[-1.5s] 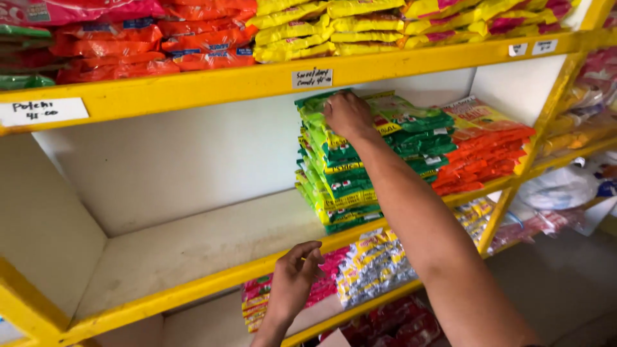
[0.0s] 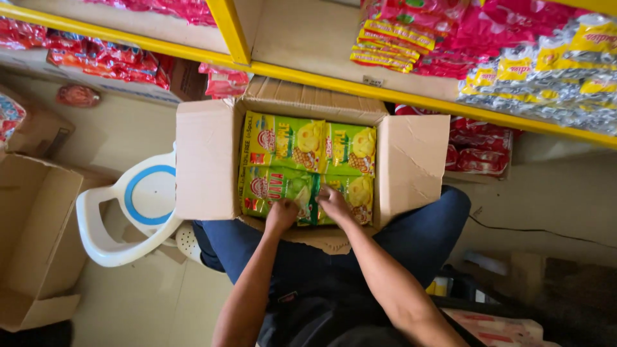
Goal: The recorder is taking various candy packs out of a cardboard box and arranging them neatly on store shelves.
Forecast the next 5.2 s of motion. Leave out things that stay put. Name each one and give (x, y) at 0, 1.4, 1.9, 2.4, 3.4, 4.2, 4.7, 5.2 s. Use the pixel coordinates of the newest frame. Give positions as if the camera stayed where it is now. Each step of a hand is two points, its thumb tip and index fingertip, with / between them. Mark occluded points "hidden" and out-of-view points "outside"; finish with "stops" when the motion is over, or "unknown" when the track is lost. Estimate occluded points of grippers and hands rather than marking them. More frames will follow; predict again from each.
green guava candy pack: (278, 193) (335, 167) (358, 184) (376, 170) outside outside outside outside
left hand: (293, 203)/(293, 204) (312, 166)/(317, 160) (336, 201)/(340, 187) (356, 198)/(360, 175) outside outside outside outside
right hand: (316, 198)/(320, 185) (382, 191)/(390, 167) (381, 179)/(375, 167) (384, 224)/(377, 200) outside outside outside outside

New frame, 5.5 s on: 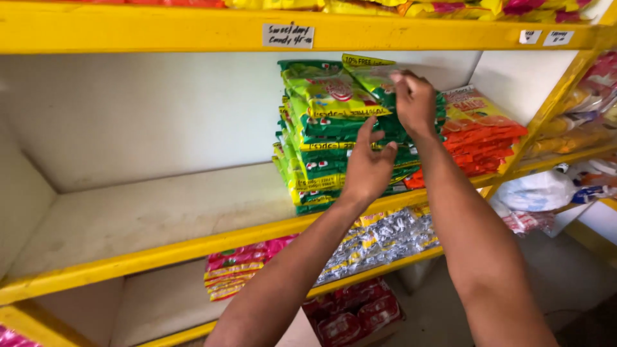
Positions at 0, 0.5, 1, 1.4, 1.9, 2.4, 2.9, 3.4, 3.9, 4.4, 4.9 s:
green guava candy pack: (386, 82) (431, 94) stops
left hand: (392, 146)/(370, 117) (300, 240)/(299, 218) outside outside outside outside outside outside outside outside outside
right hand: (400, 78)/(393, 75) (357, 238)/(349, 234) outside outside outside outside outside outside outside outside outside

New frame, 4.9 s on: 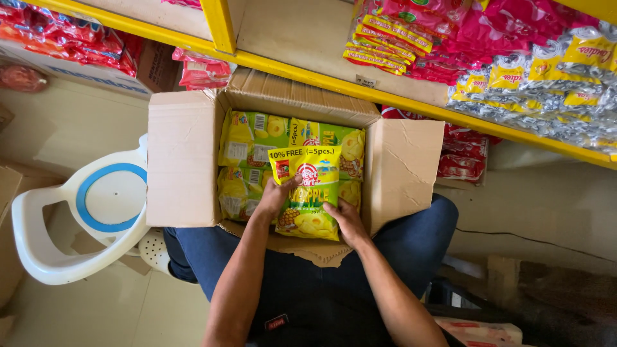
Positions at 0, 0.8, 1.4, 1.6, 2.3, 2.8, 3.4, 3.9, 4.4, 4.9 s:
yellow-green pineapple candy pack: (307, 192) (323, 180) (443, 130) (598, 104) hidden hidden hidden hidden hidden hidden
left hand: (300, 179)/(302, 173) (311, 203)/(311, 196) (391, 166)/(389, 154) (470, 158)/(470, 130) outside outside outside outside (509, 65)/(503, 69) (328, 193)/(325, 191)
right hand: (325, 206)/(319, 199) (335, 210)/(332, 195) (421, 183)/(417, 162) (508, 168)/(508, 141) outside outside outside outside (543, 68)/(551, 50) (347, 183)/(346, 176)

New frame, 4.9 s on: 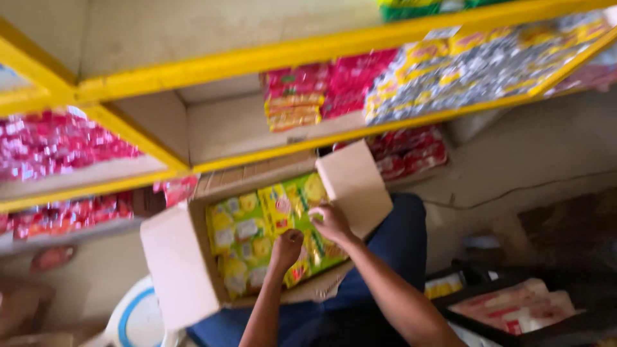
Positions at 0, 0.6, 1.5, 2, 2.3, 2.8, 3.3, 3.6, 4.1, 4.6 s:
yellow-green pineapple candy pack: (313, 253) (296, 241) (275, 246) (278, 241) (310, 208) (341, 174) (467, 81) outside outside outside
left hand: (301, 234)/(300, 233) (283, 254)/(269, 247) (262, 256)/(262, 264) (230, 223)/(240, 231) (308, 248)/(302, 233) (323, 221)/(310, 191) (399, 157)/(398, 106) (489, 67)/outside outside outside
right hand: (310, 219)/(308, 214) (317, 238)/(323, 219) (315, 235)/(311, 221) (316, 262)/(309, 247) (334, 238)/(327, 225) (361, 217)/(356, 198) (458, 159)/(469, 126) (584, 69)/(595, 39) outside outside

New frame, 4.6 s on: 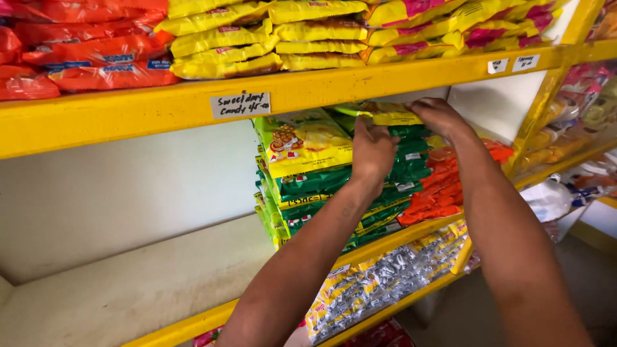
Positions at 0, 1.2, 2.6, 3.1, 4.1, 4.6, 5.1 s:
yellow-green pineapple candy pack: (381, 113) (353, 109) hidden hidden hidden hidden hidden
left hand: (385, 135)/(363, 117) (351, 184)/(338, 167) outside outside outside outside outside
right hand: (408, 101)/(405, 95) (377, 122)/(374, 113) outside outside outside outside outside

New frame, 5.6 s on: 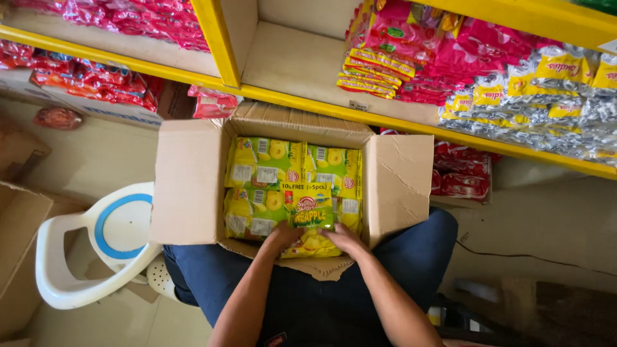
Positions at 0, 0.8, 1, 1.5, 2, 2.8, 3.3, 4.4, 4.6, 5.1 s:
yellow-green pineapple candy pack: (310, 218) (305, 173) (294, 160) (307, 159) (302, 91) (307, 59) (311, 77) stops
yellow-green pineapple candy pack: (253, 214) (253, 214) (253, 214) (253, 214) (253, 214) (253, 214) (253, 214) (253, 214) (255, 209) (230, 218)
left hand: (304, 229)/(296, 227) (291, 210)/(283, 183) (282, 199)/(280, 188) (288, 201)/(290, 187) (280, 131)/(276, 119) (288, 89)/(275, 78) (285, 101)/(279, 89) (288, 210)/(293, 214) (283, 213)/(286, 217) (284, 219)/(288, 218)
right hand: (318, 230)/(319, 225) (323, 213)/(329, 186) (315, 198)/(323, 169) (323, 198)/(333, 173) (320, 128)/(331, 105) (324, 93)/(333, 82) (327, 99)/(336, 85) (317, 227)/(316, 220) (309, 218)/(306, 213) (298, 206)/(297, 206)

